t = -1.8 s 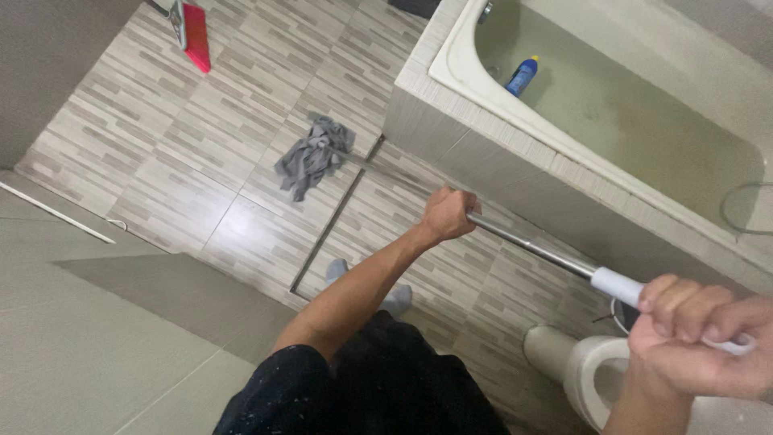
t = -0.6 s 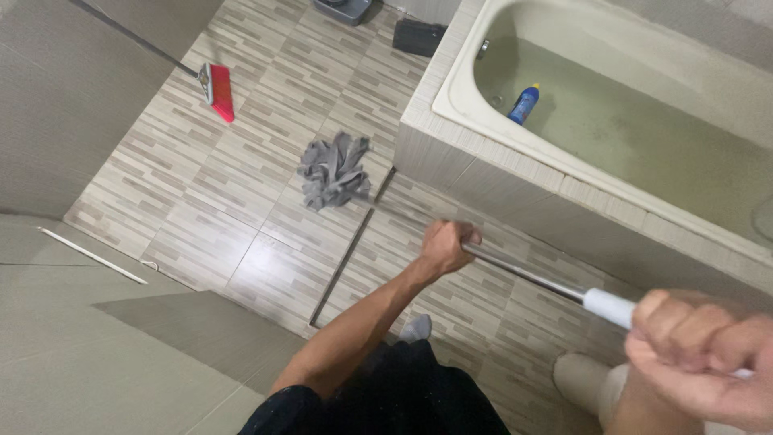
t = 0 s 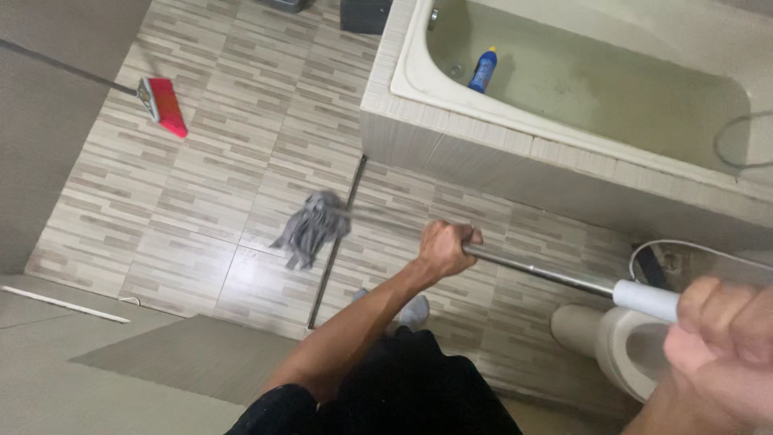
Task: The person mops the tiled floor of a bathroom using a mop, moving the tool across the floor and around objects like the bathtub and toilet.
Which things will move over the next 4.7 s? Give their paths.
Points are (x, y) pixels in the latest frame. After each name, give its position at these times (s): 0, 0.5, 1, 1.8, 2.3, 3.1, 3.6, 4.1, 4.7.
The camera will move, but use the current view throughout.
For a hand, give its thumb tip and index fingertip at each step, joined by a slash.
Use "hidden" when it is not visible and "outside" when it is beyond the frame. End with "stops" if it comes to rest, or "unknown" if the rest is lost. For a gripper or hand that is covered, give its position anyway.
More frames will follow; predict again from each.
mop with grey head and metal handle: (483, 254) (512, 308) (583, 287) (596, 255) (611, 241) (618, 191) (627, 203) (648, 212) (678, 216)
left hand: (470, 252)/(477, 240) (496, 309)/(507, 299) (561, 281)/(566, 276) (556, 251)/(562, 242) (566, 243)/(553, 242) (577, 199)/(575, 194) (580, 212)/(581, 207) (598, 216)/(600, 209) (617, 208)/(619, 205)
right hand: outside/(752, 354) outside outside outside outside outside outside outside outside

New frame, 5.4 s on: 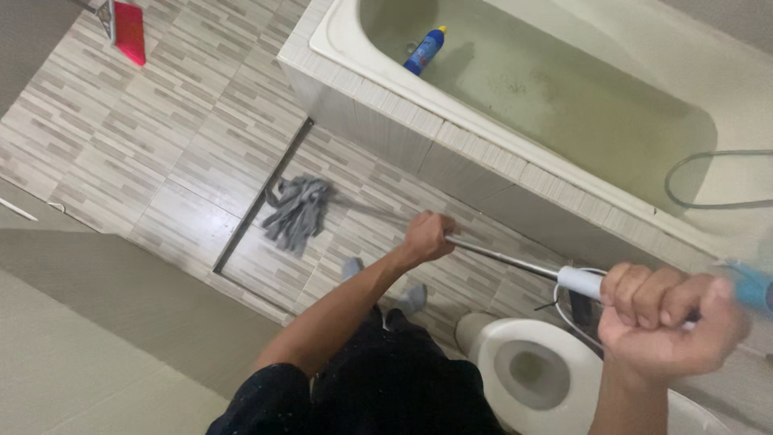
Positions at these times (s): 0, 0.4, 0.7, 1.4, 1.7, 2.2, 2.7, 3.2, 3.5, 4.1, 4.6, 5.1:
mop with grey head and metal handle: (460, 243) (448, 258) (390, 259) (385, 257) (381, 272) (444, 266) (453, 284) (469, 308) (457, 304) (488, 330) (541, 328) (529, 357)
left hand: (447, 242)/(451, 236) (443, 255)/(436, 254) (391, 257)/(391, 257) (397, 253)/(384, 258) (386, 268)/(384, 269) (446, 265)/(446, 258) (446, 270)/(438, 269) (457, 295)/(458, 291) (443, 286)/(440, 288) (474, 318)/(472, 313) (518, 302)/(520, 293) (514, 343)/(505, 338)
right hand: (711, 289)/(672, 323) (712, 301)/(664, 326) (574, 221)/(554, 261) (590, 240)/(556, 280) (594, 279)/(552, 311) (699, 367)/(650, 382) (750, 378)/(674, 386) (744, 350)/(702, 378) (719, 369)/(670, 394) outside/(724, 419) outside outside

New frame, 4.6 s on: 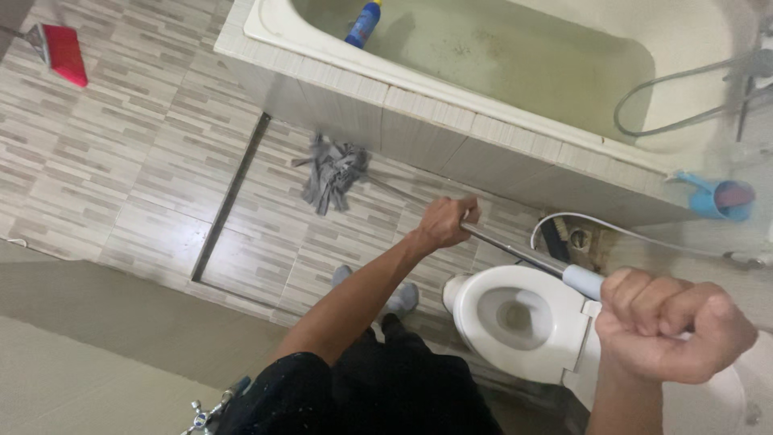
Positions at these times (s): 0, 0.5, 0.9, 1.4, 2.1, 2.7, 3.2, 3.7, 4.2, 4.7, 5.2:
mop with grey head and metal handle: (478, 233) (476, 267) (497, 229) (488, 268) (481, 253) (597, 331) (496, 300) (587, 359) (492, 325) (587, 403) (496, 328)
left hand: (466, 226)/(466, 218) (471, 268)/(463, 266) (484, 226)/(485, 219) (481, 276)/(477, 272) (465, 251)/(463, 244) (594, 320)/(574, 314) (482, 294)/(466, 291) (587, 355)/(567, 342) (477, 323)/(474, 315) (598, 402)/(571, 381) (491, 327)/(472, 321)
right hand: (724, 299)/(673, 323) (760, 267)/(700, 293) (752, 318)/(714, 328) outside/(730, 319) (748, 326)/(688, 350) outside outside outside outside outside outside

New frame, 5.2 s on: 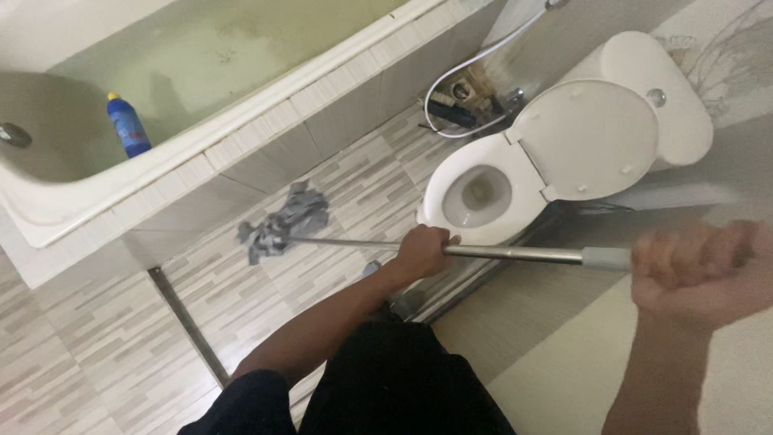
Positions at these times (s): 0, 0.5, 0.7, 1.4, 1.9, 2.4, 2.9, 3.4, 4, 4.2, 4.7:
mop with grey head and metal handle: (460, 250) (517, 218) (510, 221) (489, 218) (325, 266) (269, 280) (363, 307) (268, 384) (302, 413) (275, 400) (300, 379)
left hand: (460, 245)/(446, 254) (525, 197)/(504, 207) (515, 200)/(495, 215) (495, 198)/(479, 210) (344, 254)/(336, 263) (302, 266)/(293, 272) (381, 289)/(360, 291) (297, 359)/(297, 358) (357, 374)/(332, 368) (319, 370)/(296, 367) (355, 342)/(332, 337)
right hand: (770, 258)/(706, 289) outside/(759, 347) (754, 314)/(764, 319) (710, 270)/(721, 277) (519, 255)/(499, 275) (396, 257)/(394, 299) outside outside outside outside outside

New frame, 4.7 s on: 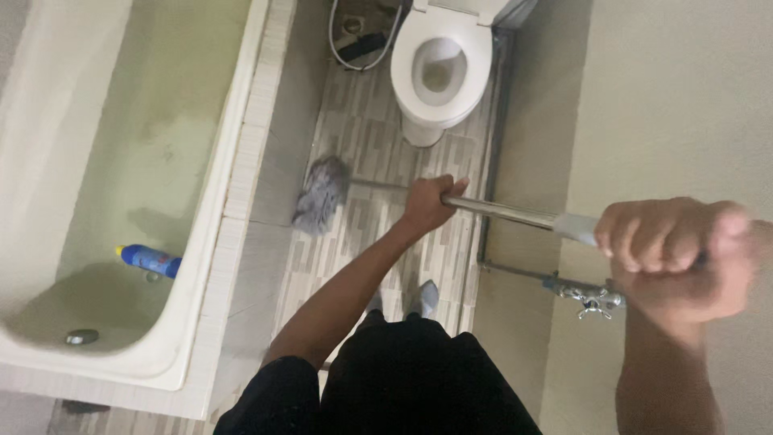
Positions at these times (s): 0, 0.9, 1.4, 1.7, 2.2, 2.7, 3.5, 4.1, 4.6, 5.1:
mop with grey head and metal handle: (463, 203) (486, 223) (470, 301) (482, 307) (480, 370) (512, 351) (480, 323) (456, 384) (505, 346) (493, 384)
left hand: (467, 182)/(447, 202) (490, 216)/(479, 223) (472, 295)/(445, 301) (475, 286)/(475, 282) (471, 352)/(447, 345) (511, 327)/(484, 318) (494, 308)/(467, 301) (459, 369)/(437, 357) (505, 323)/(489, 312) (481, 363)/(472, 353)
right hand: (739, 222)/(693, 271) (742, 348)/(670, 368) outside/(702, 420) outside outside outside outside outside outside outside

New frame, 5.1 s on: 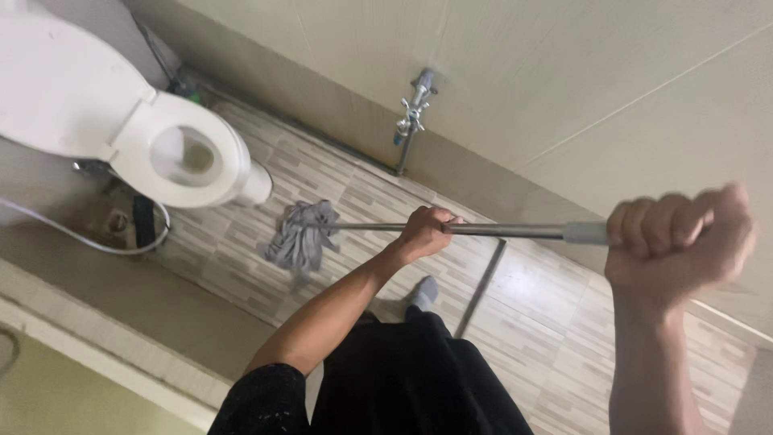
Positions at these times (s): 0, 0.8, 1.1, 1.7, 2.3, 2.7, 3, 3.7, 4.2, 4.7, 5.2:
mop with grey head and metal handle: (460, 228) (433, 285) (441, 297) (471, 320) (492, 366) (514, 356) (489, 389) (513, 405) (531, 414) outside (646, 419)
left hand: (458, 222)/(448, 225) (443, 264)/(426, 270) (445, 277)/(431, 284) (473, 284)/(456, 290) (483, 331)/(469, 333) (507, 322)/(482, 321) (483, 367)/(464, 369) (509, 386)/(483, 379) (514, 365)/(495, 369) (559, 394)/(533, 398) (602, 344)/(576, 349)
right hand: (736, 199)/(688, 257) (648, 396)/(605, 431) (690, 423)/outside outside outside outside outside outside outside outside outside

